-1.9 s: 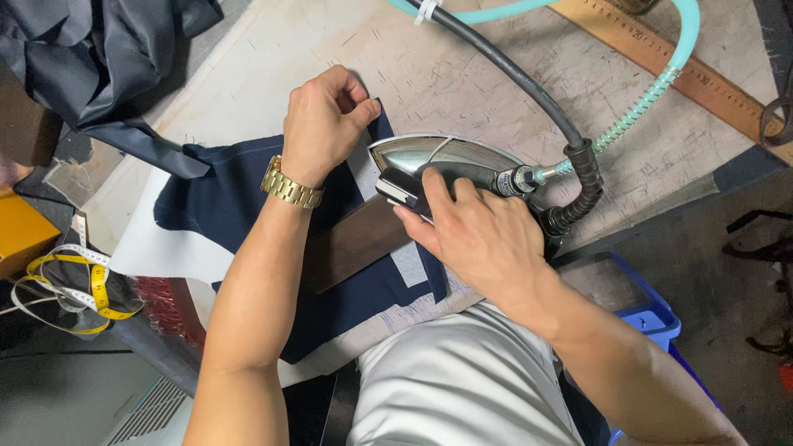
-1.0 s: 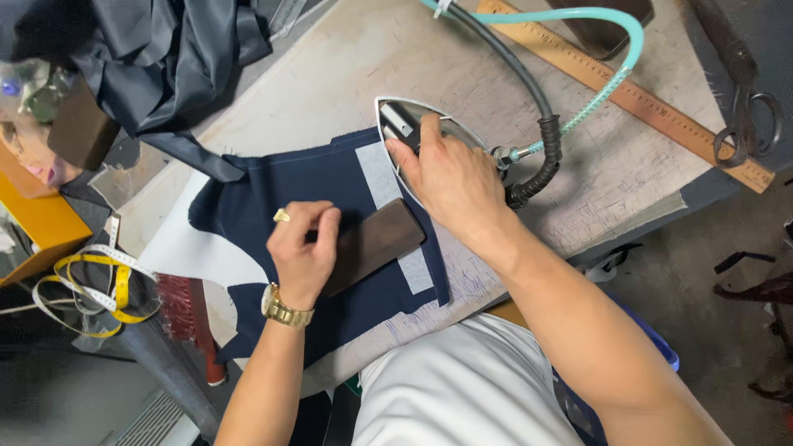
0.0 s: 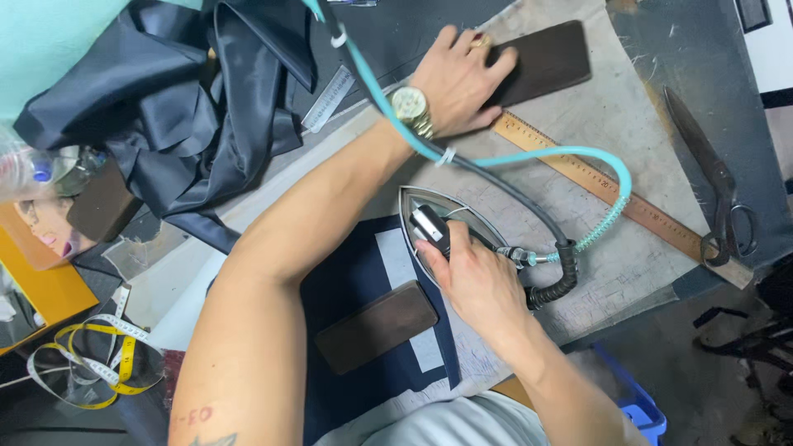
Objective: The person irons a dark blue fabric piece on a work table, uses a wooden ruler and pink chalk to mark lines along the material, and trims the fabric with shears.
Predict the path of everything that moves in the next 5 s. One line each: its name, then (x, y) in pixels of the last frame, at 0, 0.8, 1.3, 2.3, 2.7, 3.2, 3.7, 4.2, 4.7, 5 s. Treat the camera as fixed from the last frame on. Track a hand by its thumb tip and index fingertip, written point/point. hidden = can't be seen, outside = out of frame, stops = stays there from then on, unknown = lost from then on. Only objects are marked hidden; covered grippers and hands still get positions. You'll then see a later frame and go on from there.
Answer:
steam iron with black handle: (454, 235) (491, 296) (541, 310) (510, 307) (493, 308) (492, 313) (490, 310) (495, 315) (498, 335) (500, 349)
rectangular brown metal weight: (530, 66) (409, 224) (429, 230) stops
left hand: (503, 110)/(505, 51) (374, 247)/(398, 208) (417, 336)/(415, 300) (455, 350)/(449, 331) (455, 352)/(451, 333) (448, 378)/(443, 365) (460, 368)/(453, 348) (459, 374)/(455, 354) (459, 390)/(460, 371) (434, 395)/(440, 379)
right hand: (421, 250)/(454, 243) (470, 332)/(483, 298) (525, 335)/(537, 304) (511, 343)/(504, 304) (492, 348)/(493, 308) (494, 355)/(497, 313) (492, 349)/(508, 305) (497, 369)/(503, 319) (496, 392)/(500, 352) (505, 408)/(506, 365)

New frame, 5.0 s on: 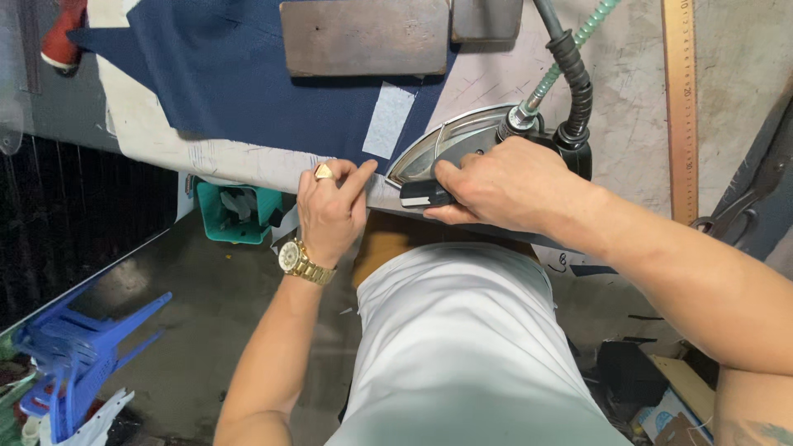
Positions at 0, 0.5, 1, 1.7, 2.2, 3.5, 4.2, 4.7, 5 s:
steam iron with black handle: (475, 157) (469, 177) (441, 141) (482, 197) (400, 218) (415, 160) (462, 205) hidden hidden
dark blue fabric piece with white interfacing: (263, 56) (263, 56) (263, 56) outside outside outside stops
rectangular brown metal weight: (364, 37) (364, 37) (364, 37) (364, 37) (364, 37) (329, 30) (361, 43) (431, 96) (432, 89)
left hand: (359, 177)/(378, 165) (374, 165)/(390, 169) (369, 175)/(390, 170) (255, 119)/(261, 100) (245, 102)/(264, 91) (322, 77)/(324, 20) (370, 98)/(363, 27) (445, 128)/(428, 86) (449, 121)/(428, 80)
right hand: (433, 214)/(461, 183) (432, 230)/(460, 199) (448, 160)/(494, 131) (398, 218)/(439, 201) (418, 175)/(447, 183) (437, 91)/(457, 134) (410, 226)/(449, 220) (652, 152)/(663, 145) outside

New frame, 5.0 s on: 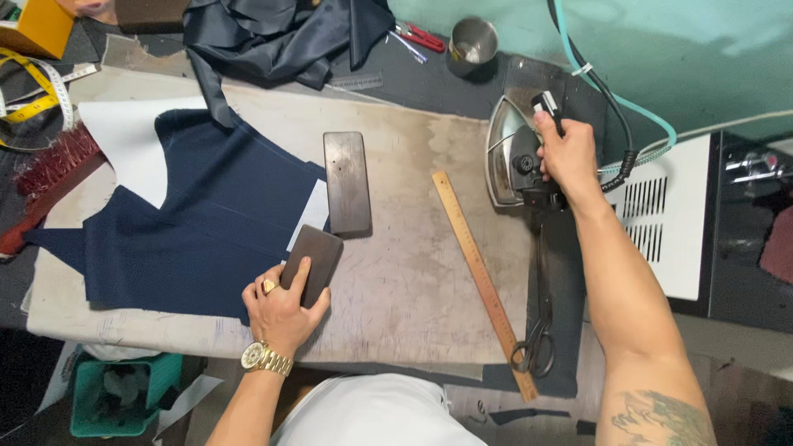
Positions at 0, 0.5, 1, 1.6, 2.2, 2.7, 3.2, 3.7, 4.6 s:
steam iron with black handle: (525, 154) (533, 105) (487, 159) stops
dark blue fabric piece with white interfacing: (192, 211) (192, 211) (192, 211) (192, 211) (192, 211) (192, 211) (205, 216) (282, 234) (313, 195)
rectangular brown metal weight: (309, 269) (310, 267) (304, 272) (210, 322) outside outside stops
rectangular brown metal weight: (347, 183) (347, 183) (347, 183) (382, 140) (391, 161) (454, 178) stops
left hand: (326, 288)/(308, 262) (326, 286)/(309, 257) (321, 296)/(304, 269) (227, 348)/(201, 323) outside (160, 316)/(153, 299) (124, 279)/(113, 261) (145, 276)/(120, 255) (200, 156)/(148, 137)
right hand: (536, 113)/(536, 143) (535, 136)/(553, 114) (444, 246)/(451, 230) (355, 167)/(370, 146) (382, 202)/(408, 179) (404, 227)/(421, 214) (312, 248)/(351, 231) (407, 292)/(430, 277) (413, 264)/(433, 257)

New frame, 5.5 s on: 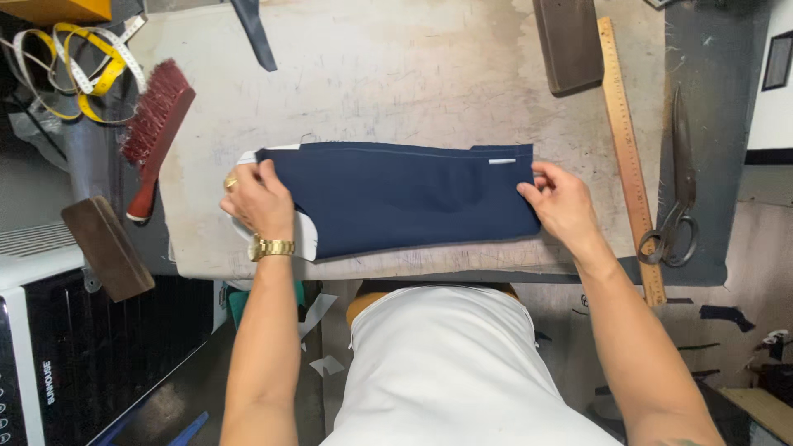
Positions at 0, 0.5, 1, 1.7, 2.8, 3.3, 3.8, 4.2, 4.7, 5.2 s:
left hand: (270, 161)/(262, 174) (300, 159)/(288, 138) (294, 152)/(283, 142) (298, 173)/(294, 147) (344, 182)/(343, 163) (342, 170)/(346, 153) (383, 179)/(391, 167) (443, 193)/(454, 179) (467, 190)/(480, 169) (481, 208)/(496, 190)
right hand: (520, 190)/(531, 167) (513, 151)/(527, 124) (540, 164)/(569, 137) (541, 179)/(560, 167) (502, 194)/(513, 178) (527, 181)/(548, 179) (536, 173)/(553, 163) (554, 170)/(558, 162) (526, 171)/(532, 164) (523, 183)/(528, 177)

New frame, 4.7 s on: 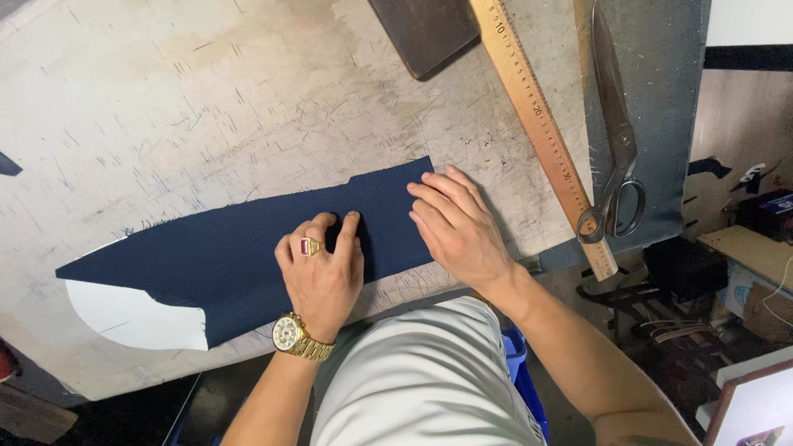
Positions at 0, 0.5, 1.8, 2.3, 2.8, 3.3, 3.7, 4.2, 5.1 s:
large dark tailor's shears: (621, 142) (621, 142) (618, 138) (630, 166) (587, 148) (592, 141) (591, 135) (570, 116) (567, 119)
left hand: (350, 239)/(353, 215) (376, 253)/(383, 233) (375, 239)/(374, 221) (418, 219)/(413, 200) (433, 194)/(418, 193) stops
right hand: (407, 211)/(411, 200) (405, 231)/(410, 220) (604, 212)/(615, 186) (678, 223)/(638, 191) (642, 182)/(628, 187) (657, 171)/(622, 167) (658, 163)/(660, 171) (629, 162)/(599, 149) (622, 178)/(604, 146)

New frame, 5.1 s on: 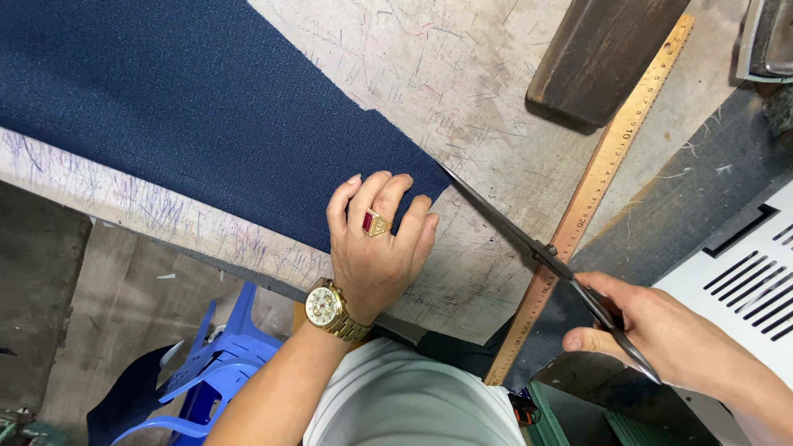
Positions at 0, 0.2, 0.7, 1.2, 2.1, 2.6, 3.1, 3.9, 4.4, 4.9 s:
dark blue fabric piece with white interfacing: (149, 87) (149, 87) (149, 87) (149, 87) (126, 56) (131, 58) (145, 69) (105, 36) stops
large dark tailor's shears: (545, 254) (545, 254) (560, 257) (622, 312) hidden hidden hidden hidden (587, 177) hidden
left hand: (431, 209)/(423, 204) (432, 209)/(423, 202) (435, 212)/(424, 200) (532, 325)/(513, 314) outside outside outside unknown
right hand: (563, 339)/(560, 301) (559, 339)/(559, 301) (569, 333)/(559, 306) (578, 365)/(579, 324) (421, 214)/(434, 199) (398, 192)/(415, 179) (397, 181)/(414, 170) (235, 57)/(285, 66) outside outside

